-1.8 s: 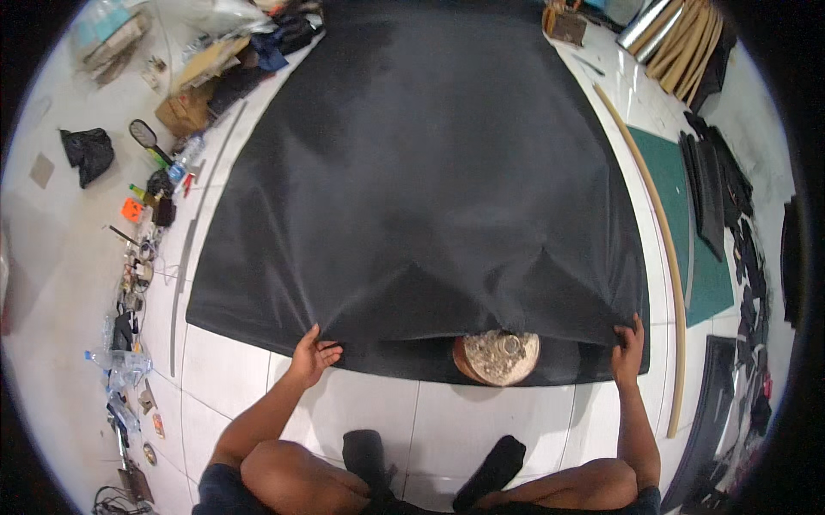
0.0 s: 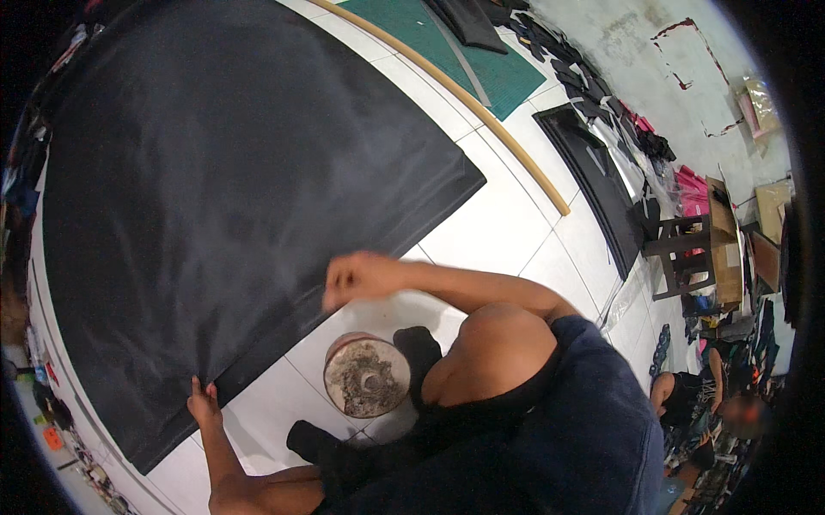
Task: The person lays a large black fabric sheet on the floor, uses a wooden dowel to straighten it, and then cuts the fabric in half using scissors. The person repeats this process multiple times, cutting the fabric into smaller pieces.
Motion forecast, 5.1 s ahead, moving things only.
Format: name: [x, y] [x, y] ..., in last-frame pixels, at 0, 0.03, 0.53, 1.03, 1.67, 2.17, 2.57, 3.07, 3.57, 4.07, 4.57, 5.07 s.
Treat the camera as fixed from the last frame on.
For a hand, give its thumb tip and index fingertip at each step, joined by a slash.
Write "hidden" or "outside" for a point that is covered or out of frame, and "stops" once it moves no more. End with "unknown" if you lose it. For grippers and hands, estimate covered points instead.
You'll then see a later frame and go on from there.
large black fabric sheet: [219, 180] [219, 179] [243, 162] [252, 166] [263, 190] [264, 192] [262, 214] [219, 259] [175, 262] [164, 275] [171, 135] [171, 135]
left hand: [192, 376]/[200, 381] [193, 378]/[202, 383] [207, 393]/[215, 402] [206, 397]/[216, 407] [201, 405]/[209, 411] [205, 404]/[213, 413] [223, 391]/[228, 396] [216, 399]/[224, 411] [196, 410]/[207, 421] [188, 421]/[192, 434] [255, 382]/[240, 368] [249, 386]/[231, 369]
right hand: [333, 305]/[333, 292] [350, 269]/[353, 260] [470, 169]/[484, 170] [476, 175]/[482, 172] [480, 174]/[485, 174] [482, 175]/[489, 177] [506, 159]/[513, 157] [420, 200]/[421, 183] [366, 287]/[355, 283] [368, 284]/[360, 281] [357, 304]/[349, 296] [382, 396]/[372, 374]

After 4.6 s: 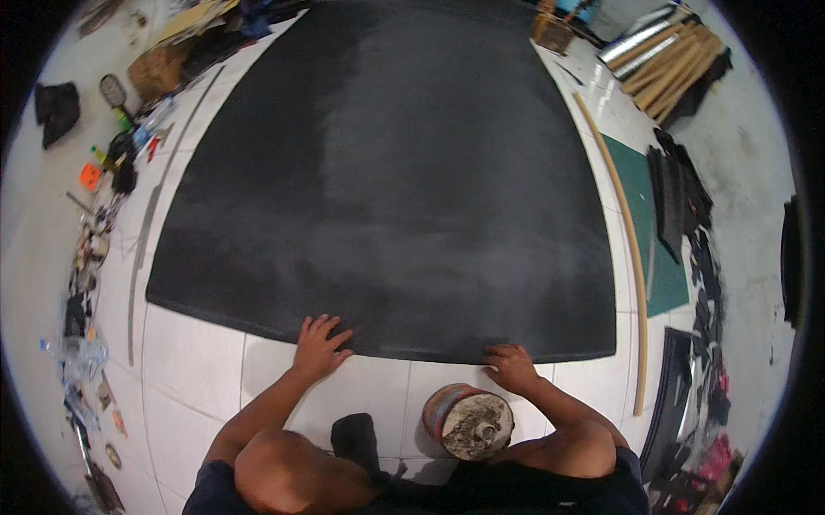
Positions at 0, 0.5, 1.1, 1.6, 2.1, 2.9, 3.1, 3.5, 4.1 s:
red concrete-filled can weight: [468, 421] [465, 424] [485, 336] [484, 319] stops
left hand: [349, 355]/[348, 335] [339, 352]/[339, 328] [339, 352]/[343, 327] [351, 353]/[345, 328] [454, 415]/[415, 395] [613, 192]/[597, 198] [637, 112]/[623, 116] [643, 60]/[632, 64] [691, 99]/[687, 106]
right hand: [485, 371]/[485, 361] [463, 448]/[473, 427] [488, 343]/[506, 346] [497, 345]/[503, 317] [649, 510]/outside [738, 237]/[736, 245] [720, 173]/[716, 179] [666, 69]/[659, 68] [662, 48]/[661, 55]

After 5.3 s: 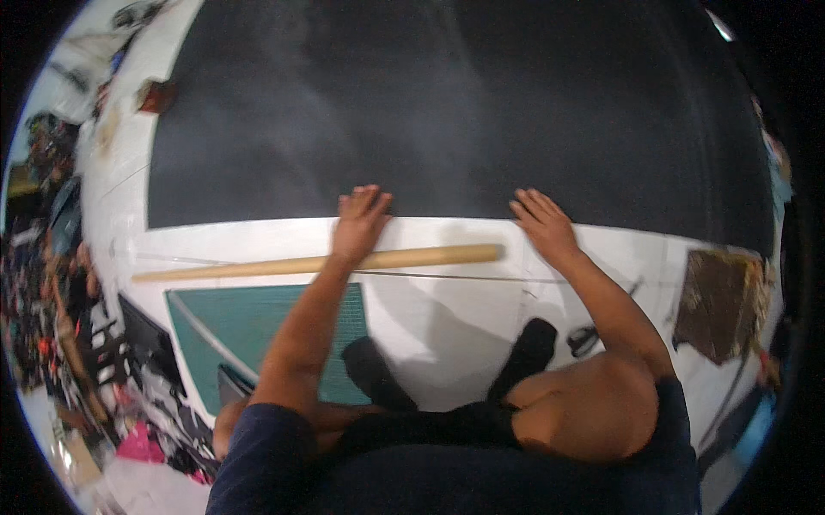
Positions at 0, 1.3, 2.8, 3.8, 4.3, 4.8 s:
long wooden dowel: [309, 264] [336, 166] outside [310, 16] [302, 35] [547, 17]
left hand: [389, 219]/[388, 196] [391, 170]/[353, 180] [328, 183]/[297, 179] stops
right hand: [522, 224]/[517, 204] [498, 246]/[511, 206] [547, 71]/[560, 68] [362, 63]/[368, 40] [358, 66]/[359, 43] [575, 102]/[592, 90]

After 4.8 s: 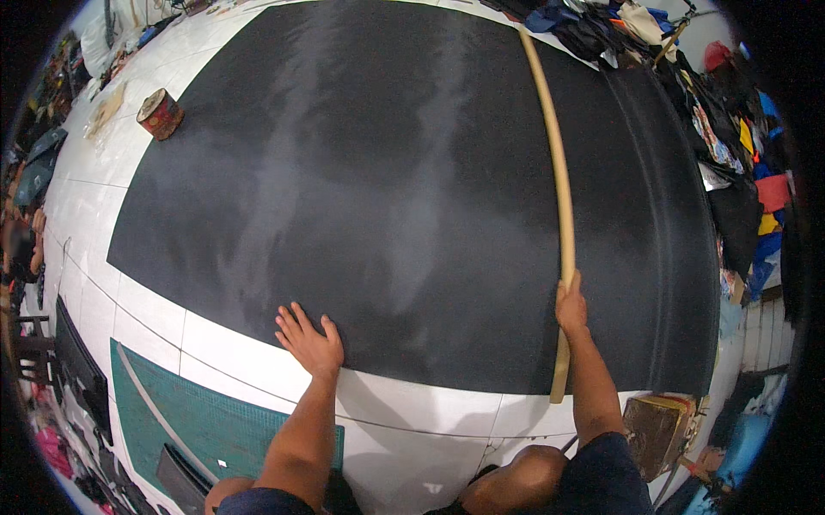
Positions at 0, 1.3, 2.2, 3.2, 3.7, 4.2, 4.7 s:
large black fabric sheet: [412, 187] [412, 187] [412, 187] [479, 254] [484, 253] stops
long wooden dowel: [563, 200] [288, 406] [276, 425] stops
black tailor scissors: [526, 479] [526, 479] [545, 457] [496, 447] [484, 430] [486, 425] [494, 405]
left hand: [322, 319]/[292, 305] [265, 364]/[240, 374] [482, 387]/[492, 369] [486, 389]/[488, 383] stops
right hand: [560, 281]/[577, 268] [419, 455]/[411, 429] [509, 471]/[518, 477] [485, 463]/[476, 471] [466, 446]/[464, 452] [467, 443]/[465, 450] [474, 417]/[472, 428]

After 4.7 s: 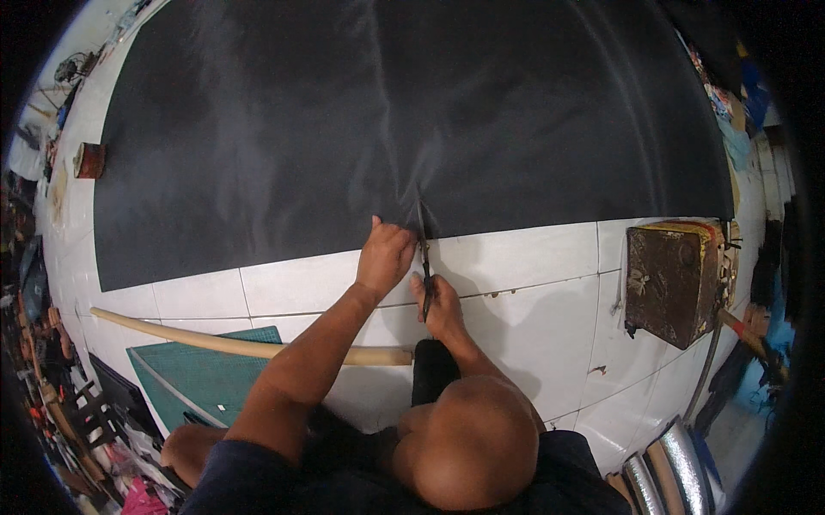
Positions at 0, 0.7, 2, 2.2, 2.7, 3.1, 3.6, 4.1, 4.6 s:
black tailor scissors: [425, 260] [422, 208] [405, 109] [399, 92] [390, 53] [388, 37] [391, 21] [388, 4] outside
left hand: [409, 244]/[410, 239] [403, 271]/[405, 244] [404, 285]/[408, 250] [403, 287]/[408, 251] [402, 289]/[406, 255] [403, 290]/[407, 253] [409, 194]/[399, 169] [399, 97]/[375, 73] [399, 111]/[374, 86]
right hand: [413, 282]/[423, 297] [407, 229]/[417, 248] [398, 141]/[410, 166] [394, 121]/[406, 148] [384, 76]/[396, 102] [381, 51]/[392, 74] [379, 37]/[390, 57] [384, 43]/[394, 63] [375, 22]/[385, 40]

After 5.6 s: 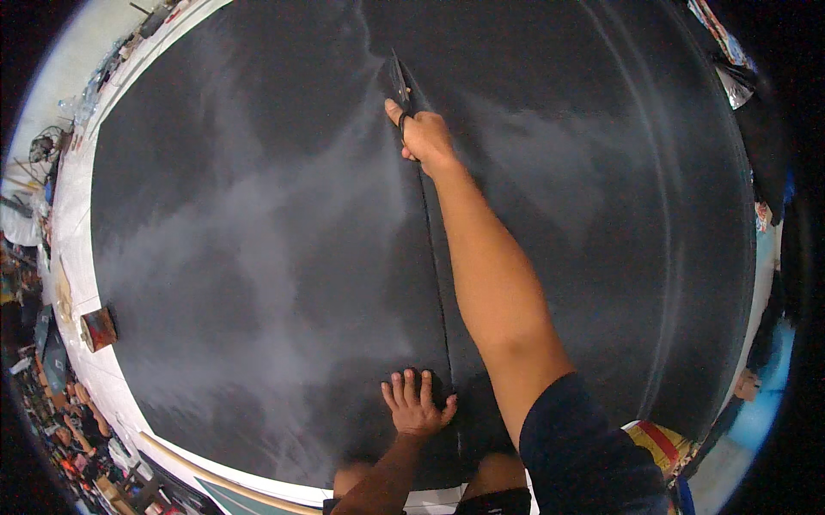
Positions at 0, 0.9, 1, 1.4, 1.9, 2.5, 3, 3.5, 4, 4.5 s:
black tailor scissors: [405, 99] [402, 100] [397, 85] [392, 50] [385, 29] outside outside [568, 242] [539, 281] [563, 412]
left hand: [452, 395]/[426, 373] [378, 135]/[353, 111] [379, 139]/[355, 113] unknown
right hand: [387, 109]/[408, 139] [395, 109]/[402, 140] [389, 93]/[398, 123] [382, 57]/[396, 82] [375, 33]/[387, 58] outside/[377, 15] outside [533, 260]/[563, 250] [522, 304]/[555, 290] [541, 436]/[554, 430]

